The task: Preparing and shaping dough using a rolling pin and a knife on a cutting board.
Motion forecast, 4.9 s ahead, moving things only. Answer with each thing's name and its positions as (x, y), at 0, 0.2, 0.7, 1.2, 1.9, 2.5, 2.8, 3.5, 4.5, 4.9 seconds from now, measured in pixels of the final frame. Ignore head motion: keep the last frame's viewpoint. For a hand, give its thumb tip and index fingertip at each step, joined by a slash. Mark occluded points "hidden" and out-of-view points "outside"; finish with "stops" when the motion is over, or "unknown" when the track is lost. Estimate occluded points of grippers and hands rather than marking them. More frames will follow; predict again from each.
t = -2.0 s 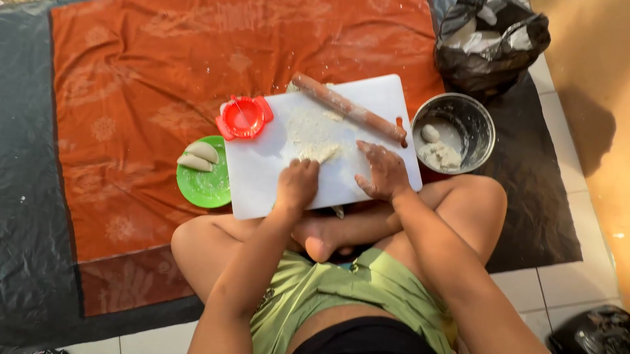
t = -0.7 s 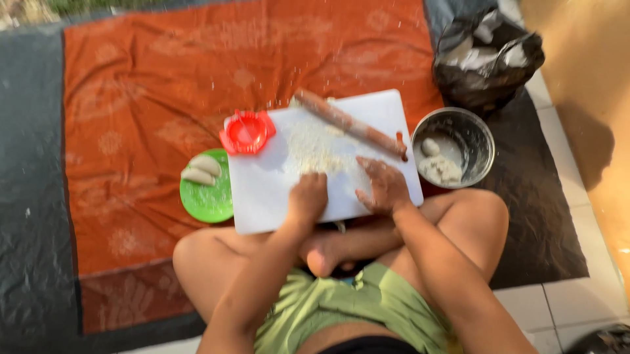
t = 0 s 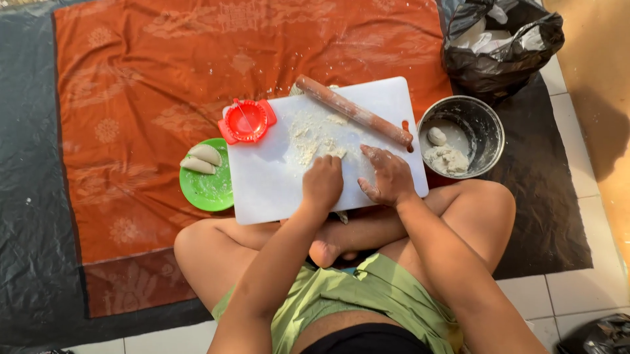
small knife with green handle: hidden hidden (349, 156) hidden hidden hidden (352, 180) (305, 168) (296, 174) (297, 172)
left hand: (333, 168)/(334, 169) (345, 175)/(346, 174) (340, 168)/(341, 167) (319, 159)/(320, 161) (336, 159)/(337, 158) (326, 151)/(328, 151) (338, 184)/(342, 184) (300, 176)/(297, 178) (291, 183)/(286, 182) (291, 183)/(286, 182)
right hand: (358, 181)/(361, 147) (360, 181)/(361, 148) (361, 180)/(362, 147) (360, 181)/(362, 149) (364, 177)/(370, 150) (369, 171)/(375, 146) (371, 168)/(377, 144) (384, 154)/(376, 136) (404, 146)/(375, 133) (404, 146)/(376, 132)

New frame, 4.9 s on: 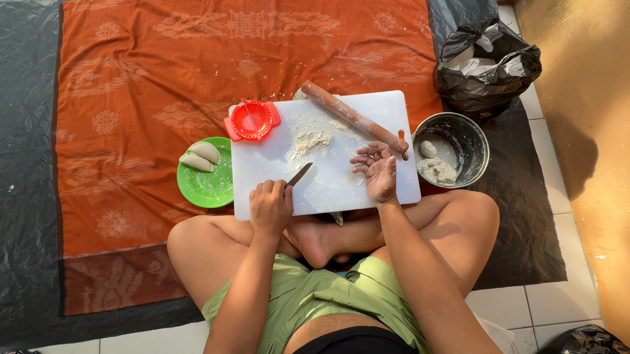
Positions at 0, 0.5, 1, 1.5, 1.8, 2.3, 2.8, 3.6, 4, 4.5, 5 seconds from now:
small knife with green handle: (295, 177) (296, 177) (287, 173) (273, 175) (273, 175) (327, 193) (343, 172) (304, 182) (323, 174) (303, 149) (305, 170)
left hand: (289, 187)/(284, 186) (290, 187)/(284, 187) (282, 183)/(277, 184) (270, 184)/(267, 188) (268, 185)/(266, 189) (319, 202)/(316, 203) (330, 178)/(332, 181) (291, 180)/(297, 183) (311, 173)/(315, 178) (296, 156)/(295, 161) (299, 175)/(295, 174)
right hand: (399, 157)/(373, 143) (397, 157)/(372, 143) (395, 158)/(370, 146) (394, 158)/(368, 147) (394, 159)/(367, 148) (399, 166)/(385, 146) (395, 170)/(389, 149) (391, 169)/(387, 148) (387, 169)/(382, 148) (385, 169)/(376, 150) (388, 158)/(365, 143)

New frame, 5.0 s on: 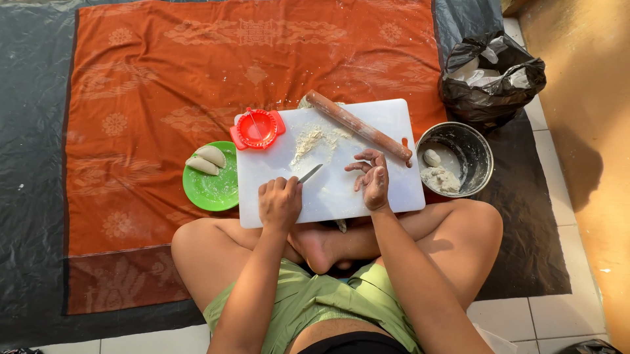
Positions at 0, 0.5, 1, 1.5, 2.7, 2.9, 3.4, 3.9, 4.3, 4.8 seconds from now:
small knife with green handle: (305, 178) (306, 178) (307, 179) (307, 179) (307, 178) (333, 186) (328, 165) (304, 146) (313, 143) (337, 170)
left hand: (299, 183)/(295, 182) (301, 185)/(294, 182) (301, 184)/(296, 184) (300, 184)/(295, 183) (298, 185)/(295, 182) (322, 189)/(321, 192) (317, 169)/(317, 174) (298, 156)/(295, 163) (306, 152)/(302, 159) (325, 172)/(323, 178)
right hand: (387, 168)/(365, 152) (387, 169)/(367, 152) (385, 175)/(367, 155) (385, 175)/(369, 155) (383, 175)/(366, 156) stops

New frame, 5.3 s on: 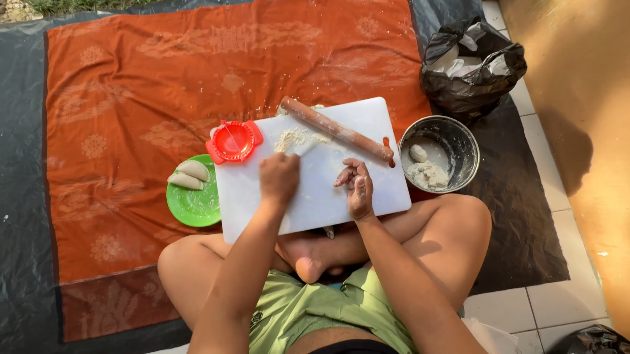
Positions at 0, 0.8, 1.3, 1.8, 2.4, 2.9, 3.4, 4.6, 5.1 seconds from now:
small knife with green handle: (303, 150) (309, 151) (299, 143) (304, 175) (303, 193) (296, 183) (265, 187) (290, 179) (289, 148)
left hand: (295, 159)/(293, 168) (297, 161)/(299, 168) (292, 153)/(292, 160) (292, 176)/(293, 181) (290, 188)/(292, 193) (285, 183)/(286, 188) (255, 185)/(252, 188) (273, 180)/(278, 183) (279, 154)/(279, 157)
right hand: (366, 177)/(345, 161) (365, 175)/(343, 161) (365, 176)/(344, 162) (363, 177)/(345, 176) (363, 176)/(343, 177) (342, 180)/(341, 176) stops

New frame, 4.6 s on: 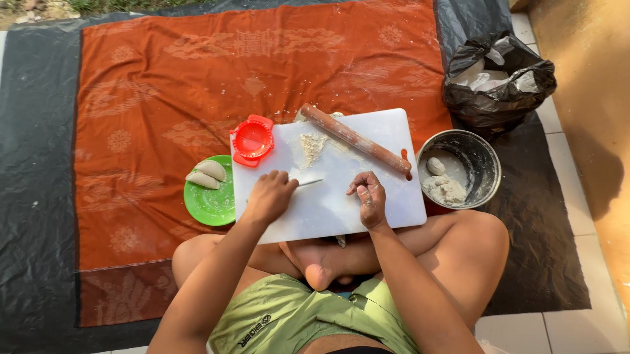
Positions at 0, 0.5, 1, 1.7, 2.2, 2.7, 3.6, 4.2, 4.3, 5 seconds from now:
small knife with green handle: (304, 184) (305, 152) (322, 160) (314, 177) (299, 178) hidden hidden hidden hidden hidden
left hand: (287, 184)/(292, 187) (294, 158)/(294, 161) (309, 166)/(313, 169) (299, 184)/(301, 187) (288, 188)/(288, 192) (320, 188)/(322, 190) (331, 192)/(334, 192) (369, 205)/(370, 204) (365, 199)/(366, 199) (350, 195)/(352, 196)
right hand: (361, 186)/(354, 184) (360, 187)/(355, 185) (359, 188)/(354, 186) (362, 186)/(355, 185) (398, 178)/(374, 177) (429, 187)/(406, 184) (437, 185)/(409, 180) stops

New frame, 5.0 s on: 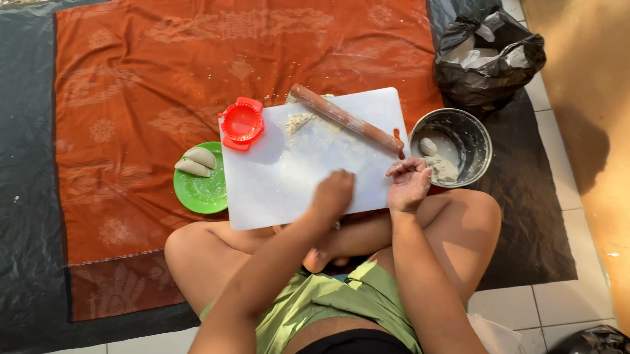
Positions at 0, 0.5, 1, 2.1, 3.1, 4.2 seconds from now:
small knife with green handle: hidden hidden (303, 153) (307, 146) (335, 182) (294, 154)
left hand: (345, 181)/(348, 181) (340, 172)/(342, 175) (289, 166)/(292, 167) (303, 153)/(295, 156) (318, 183)/(323, 185) (293, 166)/(292, 179)
right hand: (436, 169)/(408, 164) (439, 174)/(410, 168) (439, 172)/(409, 166) (433, 177)/(405, 171) (434, 174)/(404, 169) (417, 170)/(397, 169)

